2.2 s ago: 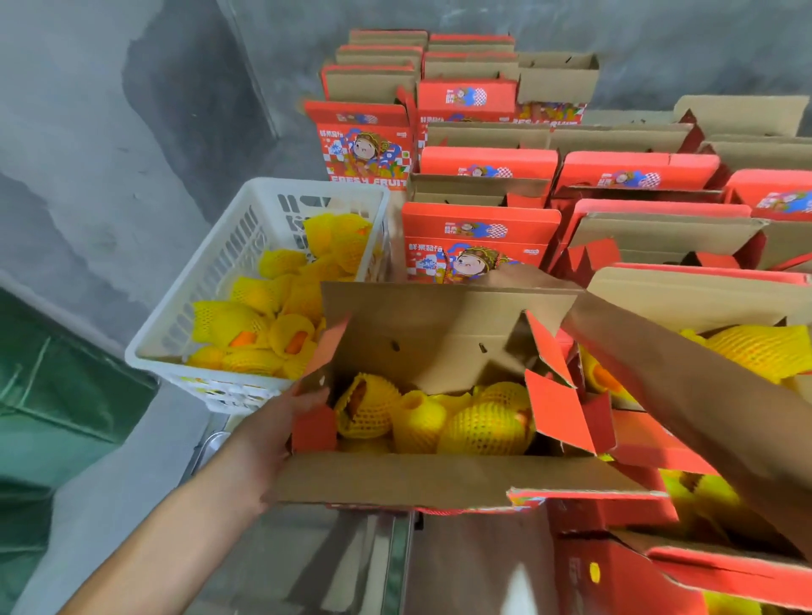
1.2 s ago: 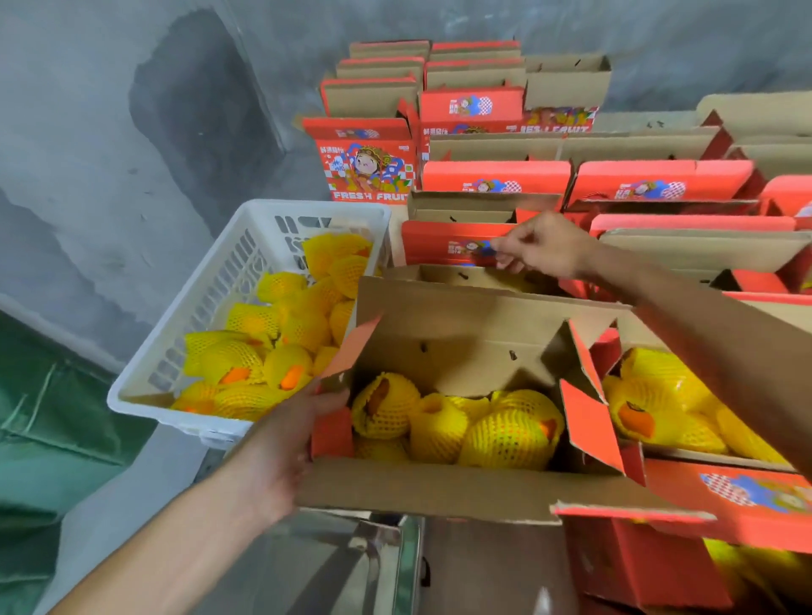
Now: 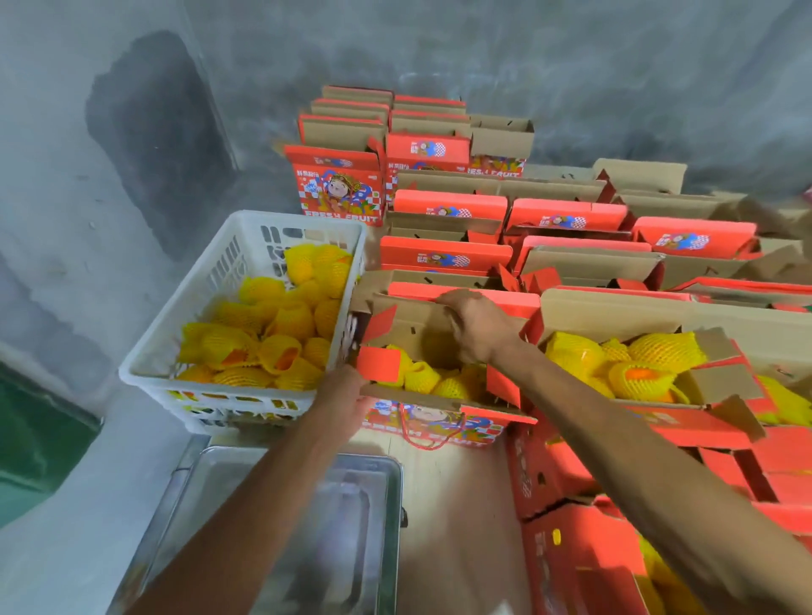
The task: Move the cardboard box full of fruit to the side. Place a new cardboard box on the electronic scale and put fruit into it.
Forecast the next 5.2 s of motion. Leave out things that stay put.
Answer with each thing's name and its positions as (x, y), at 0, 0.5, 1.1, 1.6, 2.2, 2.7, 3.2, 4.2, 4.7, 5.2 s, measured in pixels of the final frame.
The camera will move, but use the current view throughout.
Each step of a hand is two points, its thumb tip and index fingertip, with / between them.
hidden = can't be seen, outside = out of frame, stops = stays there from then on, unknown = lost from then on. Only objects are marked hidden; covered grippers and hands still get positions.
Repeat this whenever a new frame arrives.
red cardboard fruit box: hidden outside outside outside outside outside outside outside outside (269, 519)
left hand: (366, 386)/(369, 377) (406, 368)/(446, 388) (438, 382)/(469, 398) (429, 471)/(485, 479) outside outside outside outside outside/(239, 610) (160, 455)/(158, 436)
right hand: (453, 316)/(440, 305) (455, 440)/(455, 414) (482, 433)/(465, 394) (506, 536)/(511, 496) outside outside outside outside outside (120, 562)/outside

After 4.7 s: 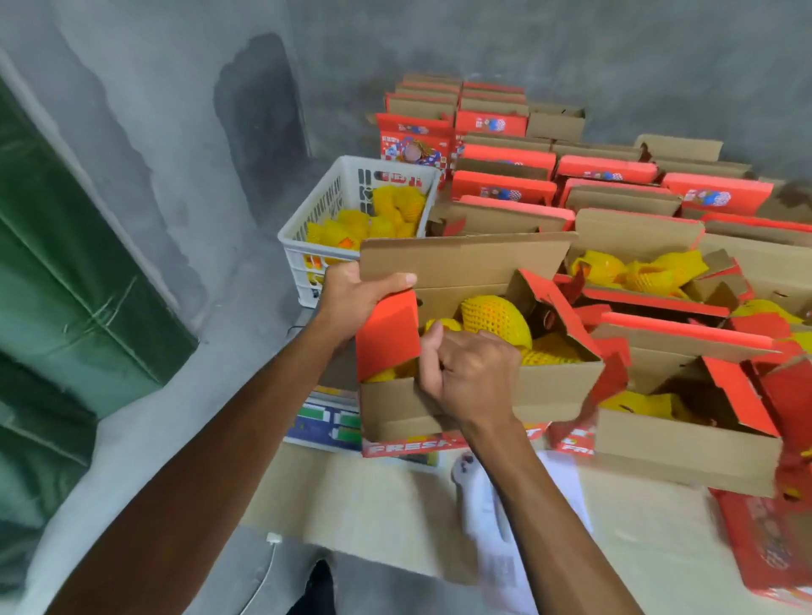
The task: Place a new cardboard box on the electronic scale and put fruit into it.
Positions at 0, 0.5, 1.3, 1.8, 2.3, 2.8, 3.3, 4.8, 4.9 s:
red cardboard fruit box: (472, 345) (376, 296) (370, 303) (364, 303) (367, 311) (360, 312) (365, 314) (351, 305) (351, 305)
orange fruit in yellow foam net: (495, 323) (495, 323) (495, 323) (495, 323) (495, 323) (495, 323) (495, 323) (371, 295) (342, 321)
left hand: (411, 281)/(404, 271) (339, 241)/(337, 233) (336, 236)/(336, 233) (327, 270)/(317, 235) (346, 304)/(351, 296) (295, 282)/(296, 260) (244, 261)/(253, 261) (263, 292)/(272, 280) (262, 289)/(280, 281)
right hand: (445, 318)/(446, 367) (333, 268)/(331, 304) (321, 284)/(325, 316) (417, 292)/(425, 279) (432, 300)/(442, 281) (443, 302)/(452, 292) (451, 310)/(459, 302) (283, 283)/(323, 259) (245, 299)/(287, 277)

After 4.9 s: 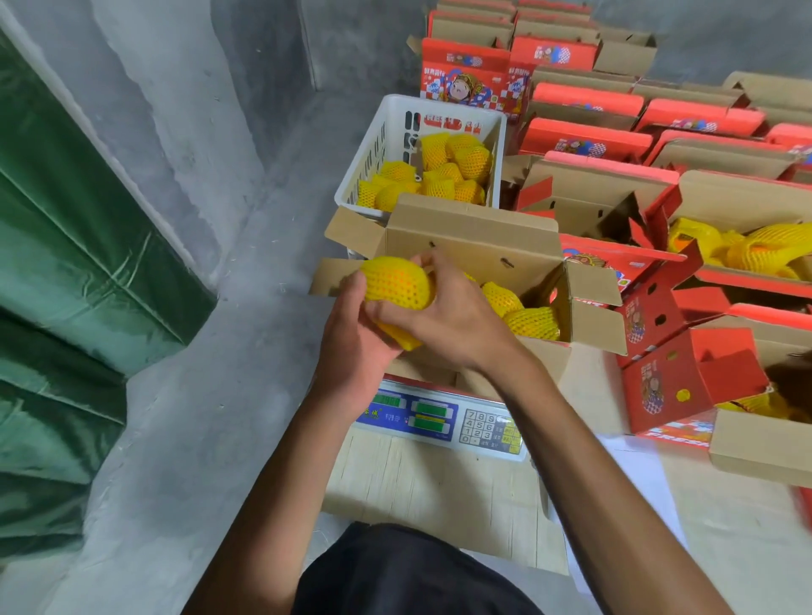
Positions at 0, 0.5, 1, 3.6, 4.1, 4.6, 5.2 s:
orange fruit in yellow foam net: (395, 292) (338, 325) (312, 326) (268, 336) (275, 322) (282, 308) (356, 147)
orange fruit in yellow foam net: (431, 306) (431, 306) (425, 304) (347, 317) (354, 307) (361, 297) (412, 163)
orange fruit in yellow foam net: hidden hidden hidden (448, 283) (464, 264) (459, 261) (471, 156)
left hand: (365, 282)/(383, 272) (310, 295)/(323, 292) (282, 319)/(302, 299) (270, 314)/(346, 302) unknown
right hand: (369, 306)/(404, 272) (425, 276)/(438, 279) (460, 322)/(431, 292) (425, 285)/(457, 278) (449, 240)/(494, 270) (460, 231)/(466, 265) (466, 126)/(475, 142)

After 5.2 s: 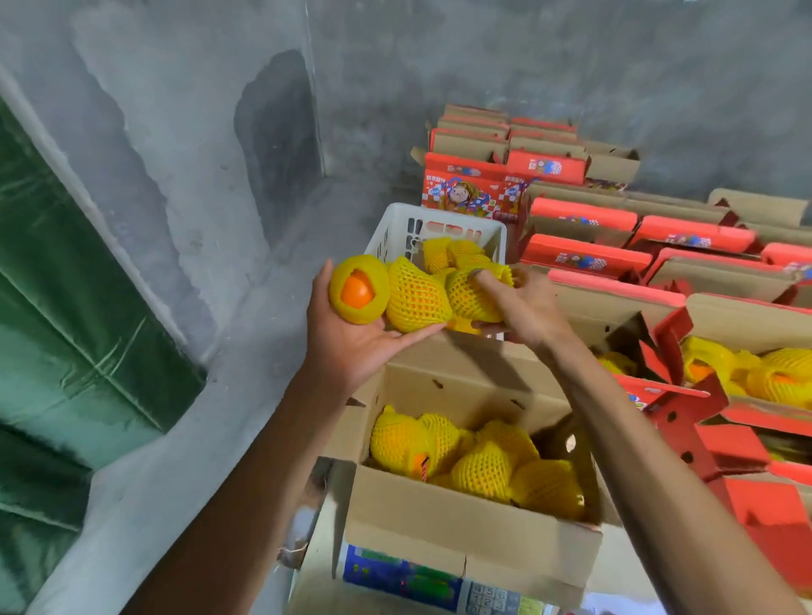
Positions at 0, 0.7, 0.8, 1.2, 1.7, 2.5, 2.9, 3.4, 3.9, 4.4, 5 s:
orange fruit in yellow foam net: (359, 289) (399, 276) (396, 287) hidden hidden hidden hidden hidden hidden hidden hidden
orange fruit in yellow foam net: (416, 297) (422, 264) (424, 285) (419, 312) (419, 312) (419, 312) (419, 312) (419, 312) (419, 312) hidden hidden
orange fruit in yellow foam net: (477, 292) (463, 298) (465, 308) (465, 307) (465, 307) (465, 307) (465, 307) (465, 307) (465, 307) hidden hidden
orange fruit in yellow foam net: hidden hidden hidden hidden hidden (427, 252) (418, 260) (432, 237) (439, 237) (465, 304) (476, 407)
left hand: (349, 262)/(403, 273) (435, 231)/(417, 244) (441, 260)/(413, 262) (435, 264)/(418, 275) (422, 235)/(418, 253) (421, 266)/(405, 242) (420, 275)/(397, 253) (422, 274)/(396, 255) (436, 266)/(426, 242) (478, 306)/(467, 297) (495, 407)/(466, 371)
right hand: (474, 273)/(482, 282) (459, 306)/(463, 277) (459, 308)/(458, 283) (452, 259)/(461, 257) (450, 258)/(471, 240) (427, 235)/(433, 250) (428, 267)/(433, 245) (421, 249)/(437, 222) (423, 250)/(447, 222) (450, 324)/(476, 270) (525, 405)/(513, 409)

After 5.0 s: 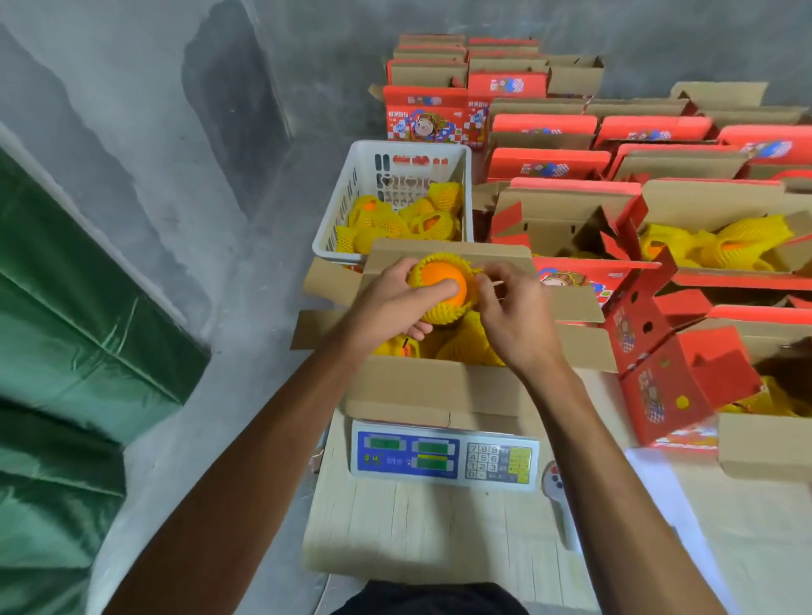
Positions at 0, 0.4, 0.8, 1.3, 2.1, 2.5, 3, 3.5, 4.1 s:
orange fruit in yellow foam net: (441, 287) (432, 295) (439, 299) (442, 319) (437, 322) (437, 322) (425, 317) (422, 316) (434, 284)
left hand: (456, 282)/(432, 264) (452, 296)/(430, 270) (461, 313)/(422, 280) (464, 307)/(422, 286) (407, 317)/(400, 304) (408, 318)/(404, 305) (387, 321)/(384, 311) (389, 322)/(389, 313) (393, 316)/(391, 305)
right hand: (482, 274)/(473, 281) (467, 288)/(465, 286) (475, 307)/(475, 306) (492, 311)/(491, 304) (478, 318)/(478, 309) (477, 323)/(481, 313) (413, 320)/(464, 300) (404, 326)/(454, 305) (417, 287)/(463, 271)

